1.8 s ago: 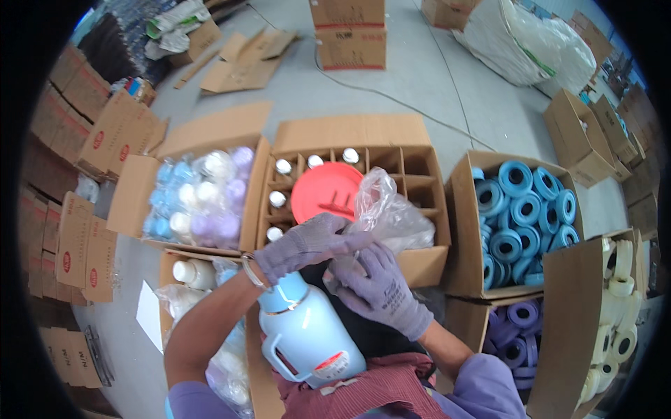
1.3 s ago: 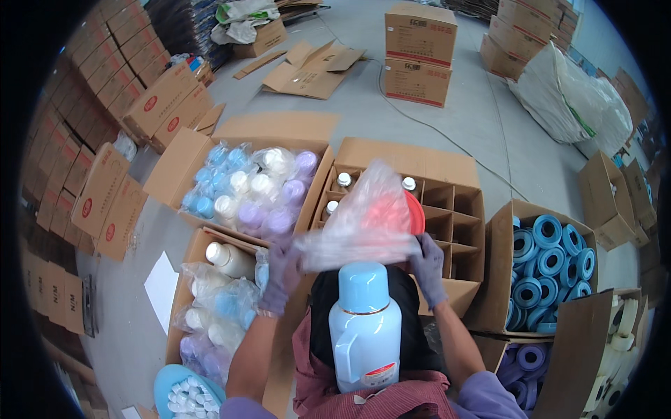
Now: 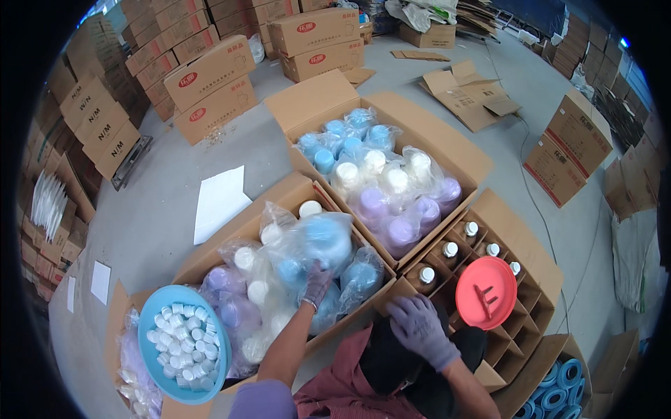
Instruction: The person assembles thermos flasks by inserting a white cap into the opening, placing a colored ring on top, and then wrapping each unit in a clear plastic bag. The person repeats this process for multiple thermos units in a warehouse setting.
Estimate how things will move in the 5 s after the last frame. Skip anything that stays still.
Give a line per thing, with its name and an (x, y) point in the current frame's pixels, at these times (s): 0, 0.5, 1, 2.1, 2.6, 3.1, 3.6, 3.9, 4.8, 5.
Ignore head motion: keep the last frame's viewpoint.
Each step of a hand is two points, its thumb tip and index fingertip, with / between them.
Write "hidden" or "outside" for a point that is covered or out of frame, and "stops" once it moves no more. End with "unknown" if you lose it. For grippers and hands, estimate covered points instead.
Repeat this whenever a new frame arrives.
light blue thermos flask: (323, 243) (341, 244) stops
clear plastic bag: (312, 243) (345, 237) stops
white thermos body: (313, 218) (313, 218) (313, 218) (434, 348) (405, 377) (414, 382) (426, 378) (426, 378) (453, 372) (463, 369)
white cup lid: (310, 211) (318, 213) (413, 283) (531, 309) (504, 316) (531, 341) stops
red round tray: (486, 293) (486, 293) (486, 293) (486, 293) (489, 318) (514, 341) stops
red two-pronged tool: (483, 300) (483, 300) (483, 300) (483, 300) (485, 320) (512, 349) stops
silver glass liner: hidden hidden hidden hidden hidden (492, 301) (511, 294) (488, 322) (491, 376) (497, 387)
left hand: (328, 266)/(326, 266) (328, 222)/(314, 205) (390, 281)/(388, 248) (389, 332)/(399, 325) (462, 328)/(469, 331) (472, 324)/(481, 325) (497, 271)/(507, 274) (495, 285)/(501, 266) (464, 399)/(489, 342) (482, 395)/(510, 364)
right hand: (395, 319)/(392, 304) (396, 325)/(399, 312) (411, 310)/(426, 285) (498, 351)/(505, 351) (483, 356)/(484, 355) (485, 300)/(490, 291) (494, 328)/(505, 300) (496, 379)/(518, 352) (459, 388)/(513, 345) (466, 387)/(515, 358)

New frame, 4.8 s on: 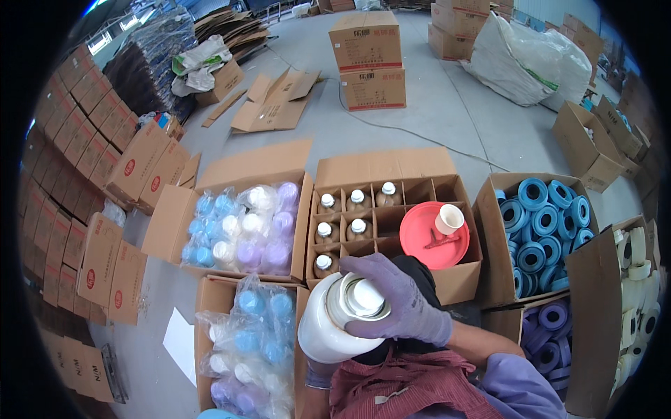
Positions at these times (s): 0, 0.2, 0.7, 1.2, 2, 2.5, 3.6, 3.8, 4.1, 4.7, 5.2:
white thermos body: (335, 319) (340, 312) (383, 333) (402, 326) (391, 335) (391, 335) (396, 344) (419, 350) (410, 355) (417, 321) (410, 318)
silver glass liner: (363, 297) (384, 300) (373, 303) (380, 305) (390, 309) (390, 309) hidden hidden hidden hidden hidden
cream base ring: hidden hidden (635, 309) (630, 319) (409, 235) (372, 253) (402, 325) (460, 324) (456, 335) (478, 320) (463, 291)
left hand: (384, 327)/(345, 275) (396, 312)/(378, 274) (374, 304)/(376, 295) (383, 300)/(389, 293) (417, 282)/(411, 231) (377, 291)/(370, 249) (389, 294)/(390, 278) (410, 330)/(404, 318) (374, 349)/(375, 339) (405, 329)/(415, 316) (375, 300)/(382, 293)
right hand: (350, 327)/(348, 263) (368, 319)/(376, 266) (584, 265)/(593, 250) (622, 314)/(633, 310) (404, 239)/(389, 229) (400, 243)/(392, 264) (417, 368)/(401, 342) (446, 341)/(453, 307) (453, 322)/(442, 303) (464, 277)/(441, 282) (460, 270)/(443, 259)

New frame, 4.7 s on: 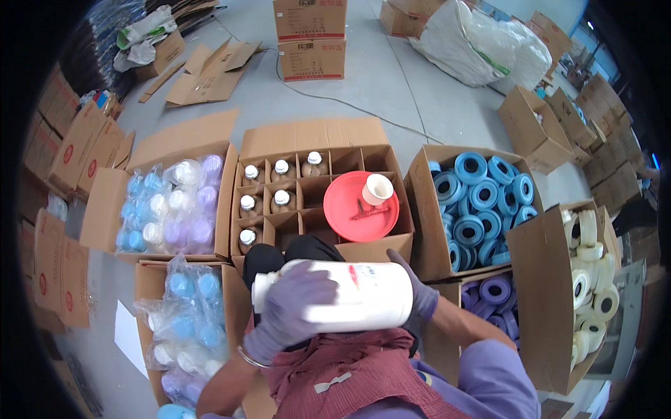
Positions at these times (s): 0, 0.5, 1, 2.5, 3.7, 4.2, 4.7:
white thermos body: (341, 296) (332, 294) (271, 192) (261, 292) (257, 261) (300, 314) (302, 317)
white cup lid: (377, 190) (377, 190) (377, 189) hidden hidden (263, 262) (281, 257)
red two-pronged tool: (368, 213) (368, 213) (368, 213) (346, 209) (359, 201) (362, 208) (362, 208)
cream base ring: (404, 294) (383, 264) (249, 125) (288, 265) (307, 283) hidden hidden
clear plastic bag: hidden hidden hidden hidden hidden (394, 302) (376, 209)
left hand: (324, 307)/(332, 292) (291, 276)/(298, 269) (257, 234)/(253, 214) (215, 281)/(222, 280) (205, 237)/(206, 228) (233, 283)/(223, 248) (333, 176)/(335, 223)
right hand: (389, 248)/(364, 254) (380, 241)/(363, 230) (371, 205)/(380, 192) (346, 221)/(345, 215) (354, 213)/(358, 209) (399, 301)/(404, 296) (391, 219)/(390, 214)

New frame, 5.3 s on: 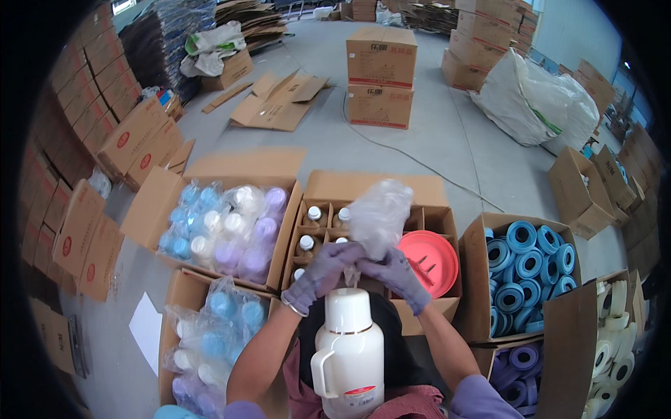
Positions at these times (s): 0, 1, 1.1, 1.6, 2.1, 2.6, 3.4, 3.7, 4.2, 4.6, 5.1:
white thermos body: (349, 367) (349, 363) (355, 360) (273, 351) (198, 198) (222, 196) stops
white cup lid: (347, 310) (340, 311) (345, 307) (214, 343) (180, 200) (221, 193) stops
clear plastic bag: (377, 220) (344, 344) (352, 343) (272, 352) (203, 197) (224, 190) stops
blue cup lid: (179, 246) (179, 246) (179, 246) (179, 246) (179, 246) (186, 253) (392, 240) (418, 262) (407, 265) stops
light blue thermos body: hidden hidden hidden (186, 255) (186, 255) (186, 255) (187, 255) (190, 257) (332, 276) (348, 348) (359, 348)
left hand: (358, 250)/(366, 253) (323, 416)/(329, 411) (310, 393)/(314, 392) (260, 380)/(264, 370) (211, 211)/(209, 210) (193, 247)/(180, 246) (189, 258)/(185, 255) (193, 261)/(188, 264) (279, 345)/(279, 333) (309, 316)/(322, 299) (333, 253)/(346, 251)
right hand: (367, 263)/(366, 253) (398, 395)/(392, 391) (401, 403)/(393, 400) (337, 355)/(330, 351) (274, 237)/(270, 216) (273, 237)/(272, 218) (398, 259)/(393, 240) (425, 278)/(424, 258) (382, 218)/(347, 226) (346, 277)/(342, 273) (378, 228)/(379, 210)

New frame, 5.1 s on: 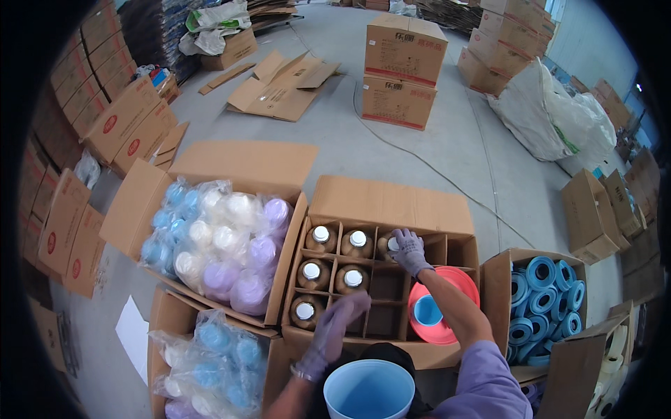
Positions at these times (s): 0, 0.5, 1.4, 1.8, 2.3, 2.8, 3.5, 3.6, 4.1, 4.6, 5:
light blue thermos body: (369, 396) (369, 396) (305, 418) (305, 405) (353, 409) outside stops
silver glass liner: (391, 247) (372, 312) (342, 415) (354, 390) (357, 394) (360, 398) (380, 410) (380, 410) (380, 410) (380, 410) hidden
blue base ring: hidden hidden hidden hidden hidden (531, 325) (416, 325) (417, 346) (400, 369) (400, 363) (369, 387)
left hand: (347, 302)/(361, 294) (330, 256)/(368, 253) (304, 413)/(296, 396) (311, 405)/(302, 393) (364, 410)/(343, 395) (362, 403)/(352, 393) (417, 356)/(400, 330) (406, 372)/(398, 352) (402, 405)/(404, 379) (404, 404)/(401, 373) outside/(367, 390)
right hand: (390, 252)/(393, 230) (401, 381)/(384, 371) outside outside/(358, 410) outside/(397, 414) (507, 329)/(523, 312) (460, 358)/(482, 329) (415, 373)/(427, 360) (395, 383)/(379, 349) (393, 366)/(386, 331) (397, 357)/(379, 347)

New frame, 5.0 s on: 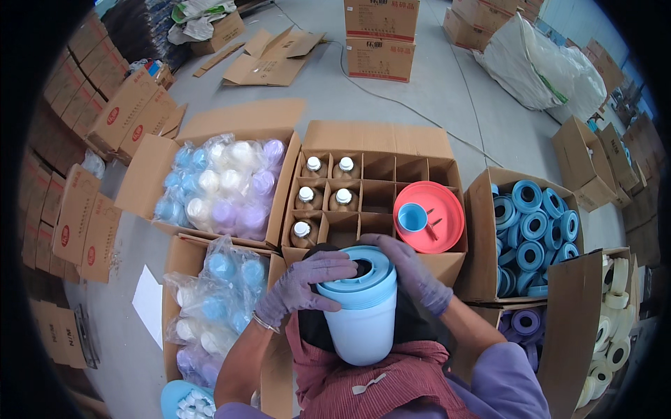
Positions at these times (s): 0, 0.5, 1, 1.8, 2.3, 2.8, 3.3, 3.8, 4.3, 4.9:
light blue thermos body: (361, 319) (355, 325) (367, 331) (375, 333) (393, 347) (390, 323) (387, 305) (381, 311) (373, 289) (326, 186)
blue base ring: (356, 273) (343, 281) (368, 290) (374, 289) (447, 344) (446, 305) (452, 310) (434, 283) (425, 266) (296, 129)
left hand: (338, 316)/(353, 273) (326, 326)/(337, 278) (353, 297)/(364, 285) (356, 318)/(342, 290) (363, 346)/(360, 325) (365, 315)/(371, 302) (374, 318)/(392, 306) (352, 297)/(360, 286) (331, 274)/(337, 265) (338, 235)/(319, 212)
right hand: (379, 241)/(364, 239) (359, 265)/(349, 255) (390, 275)/(374, 267) (369, 294)/(343, 269) (448, 337)/(442, 320) (448, 284)/(430, 271) (444, 268)/(418, 269) (443, 266)/(420, 249) (426, 250)/(404, 225) (407, 240)/(416, 219)

